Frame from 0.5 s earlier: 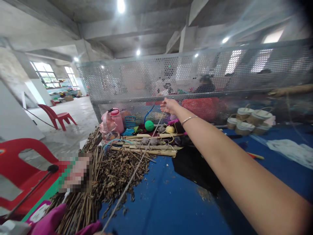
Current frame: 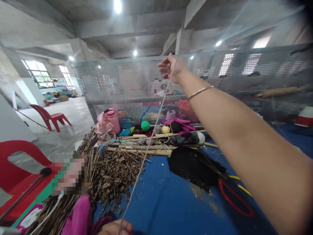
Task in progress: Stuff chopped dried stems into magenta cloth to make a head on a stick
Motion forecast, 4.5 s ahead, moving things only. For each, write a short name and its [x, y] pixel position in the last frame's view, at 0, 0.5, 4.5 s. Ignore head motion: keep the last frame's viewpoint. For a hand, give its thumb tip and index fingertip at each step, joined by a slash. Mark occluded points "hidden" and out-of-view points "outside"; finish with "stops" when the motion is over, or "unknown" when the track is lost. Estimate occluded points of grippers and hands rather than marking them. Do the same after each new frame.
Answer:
grey string: [149, 145] [167, 191] [209, 213]
right hand: [172, 53]/[162, 65] [167, 161]/[162, 155] outside

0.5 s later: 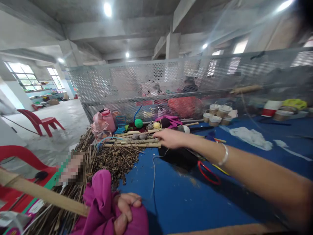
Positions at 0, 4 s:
grey string: [155, 168] [180, 173]
right hand: [154, 146]/[151, 142] [165, 197]/[165, 199]

